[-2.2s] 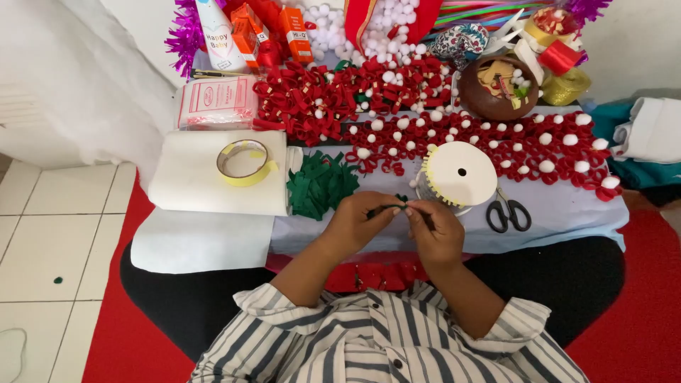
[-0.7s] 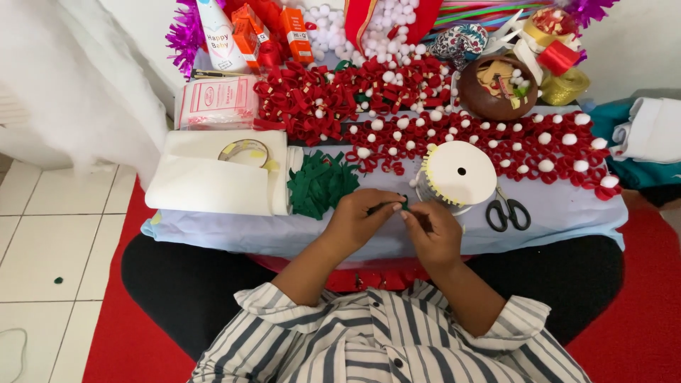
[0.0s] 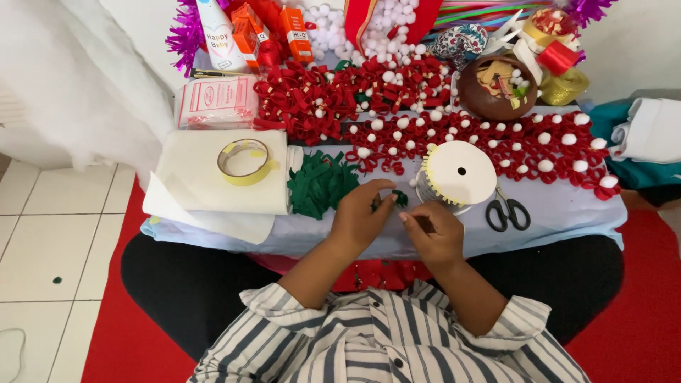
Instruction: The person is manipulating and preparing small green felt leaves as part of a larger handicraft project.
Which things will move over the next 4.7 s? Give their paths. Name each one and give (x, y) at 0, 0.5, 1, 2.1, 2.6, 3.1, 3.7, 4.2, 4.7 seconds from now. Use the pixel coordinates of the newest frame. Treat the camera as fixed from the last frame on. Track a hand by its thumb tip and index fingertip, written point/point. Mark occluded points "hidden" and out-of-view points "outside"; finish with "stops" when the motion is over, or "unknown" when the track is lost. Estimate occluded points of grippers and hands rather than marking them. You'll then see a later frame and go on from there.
left hand: (393, 197)/(393, 186) (367, 194)/(387, 166) (384, 204)/(395, 167) (398, 211)/(407, 199) (395, 211)/(397, 207) (395, 212)/(397, 204) (398, 213)/(402, 204) (402, 212)/(404, 208) (398, 216)/(399, 210)
right hand: (404, 213)/(408, 218) (401, 209)/(403, 209) (399, 210)/(401, 197) (410, 206)/(408, 206) (411, 208)/(404, 207) (413, 208)/(403, 204) (410, 210)/(403, 207) (453, 213)/(451, 216) (465, 204)/(463, 213)

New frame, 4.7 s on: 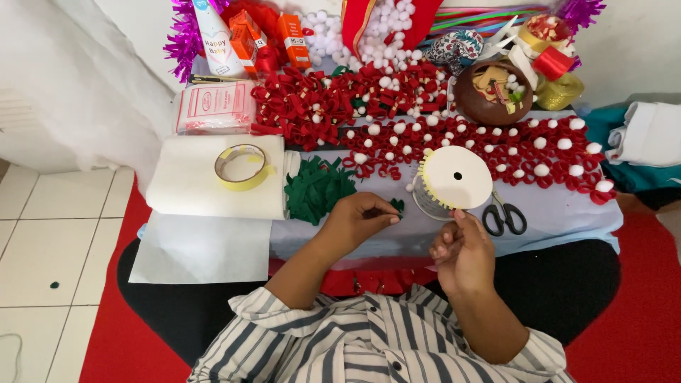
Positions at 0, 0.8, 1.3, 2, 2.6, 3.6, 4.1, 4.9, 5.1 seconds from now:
left hand: (394, 220)/(395, 214) (392, 218)/(394, 215) (392, 219)/(395, 216) (391, 220)/(396, 213) (391, 217)/(396, 209) (392, 228)/(399, 204) (392, 230)/(399, 204) (389, 221)/(397, 201) (391, 215)/(396, 192)
right hand: (459, 208)/(458, 217) (461, 207)/(460, 212) (461, 205)/(459, 209) (400, 232)/(397, 231) (408, 219)/(404, 223) (404, 224)/(401, 230) (403, 225)/(400, 231) (402, 223)/(402, 223) (402, 221)/(402, 215)

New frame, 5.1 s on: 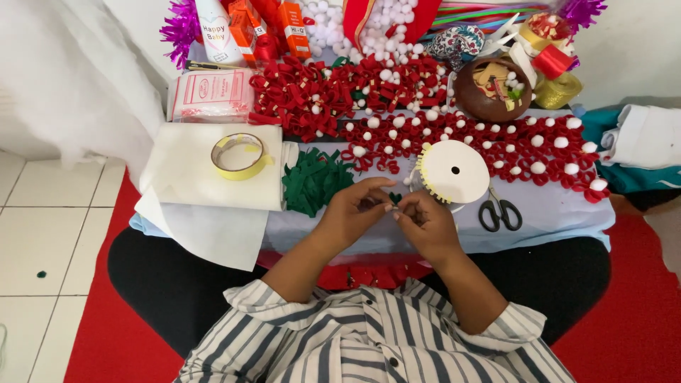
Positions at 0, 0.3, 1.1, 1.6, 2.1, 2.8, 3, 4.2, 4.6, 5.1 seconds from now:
small green felt leaf: (393, 206) (393, 207) (391, 206) (388, 207) (390, 211) (392, 210) (394, 208) (383, 182) stops
left hand: (389, 207)/(394, 184) (389, 208)/(394, 184) (387, 208)/(393, 185) (386, 208)/(393, 183) (384, 217)/(392, 182) (386, 215)/(389, 204) (388, 212)/(392, 205) (364, 189)/(377, 181) (343, 174)/(341, 172) (339, 173)/(342, 168)
right hand: (399, 214)/(399, 208) (400, 212)/(397, 208) (399, 209)/(392, 210) (394, 210)/(390, 211) (392, 217)/(396, 215) (397, 216)/(395, 208) (401, 208)/(398, 208) (398, 221)/(404, 235) stops

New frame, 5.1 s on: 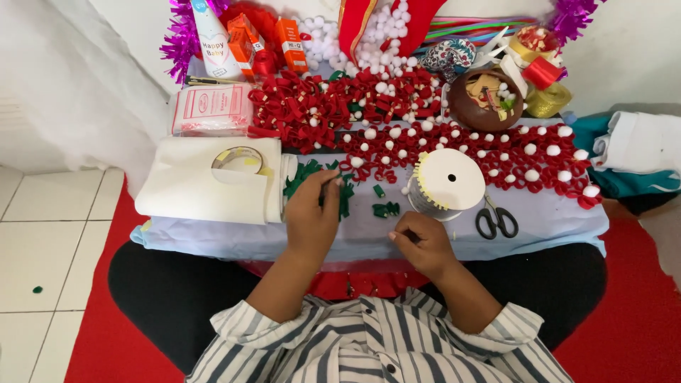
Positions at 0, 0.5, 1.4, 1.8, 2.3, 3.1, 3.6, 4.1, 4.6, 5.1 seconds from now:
small green felt leaf: (339, 181) (383, 206) (382, 207) (386, 208) (387, 210) (388, 211) (385, 204) (384, 212) stops
left hand: (333, 181)/(337, 176) (379, 206)/(384, 198) (384, 209)/(380, 196) (385, 212)/(387, 204) (385, 213)/(388, 205) (385, 213)/(389, 206) (384, 209)/(387, 195) (381, 206)/(379, 188) (381, 212)/(378, 190) (381, 212)/(377, 190)
right hand: (393, 225)/(398, 241) (395, 225)/(399, 239) (393, 226)/(396, 239) (417, 226)/(415, 234) (450, 211)/(443, 211) (459, 206)/(455, 206) (407, 226)/(406, 222) (395, 219)/(391, 219) stops

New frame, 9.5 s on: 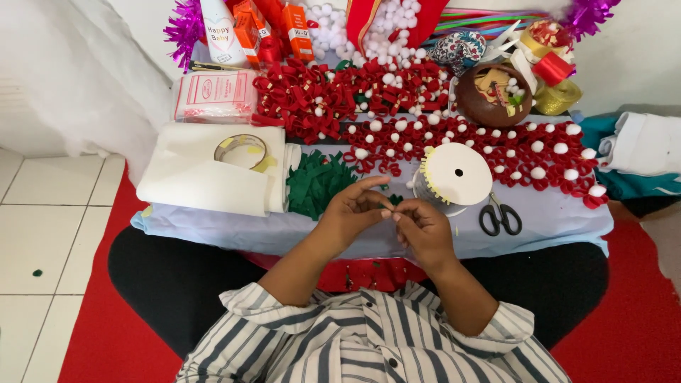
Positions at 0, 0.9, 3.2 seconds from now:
left hand: (391, 215)/(389, 179) (391, 221)/(394, 187) (388, 208)/(395, 202)

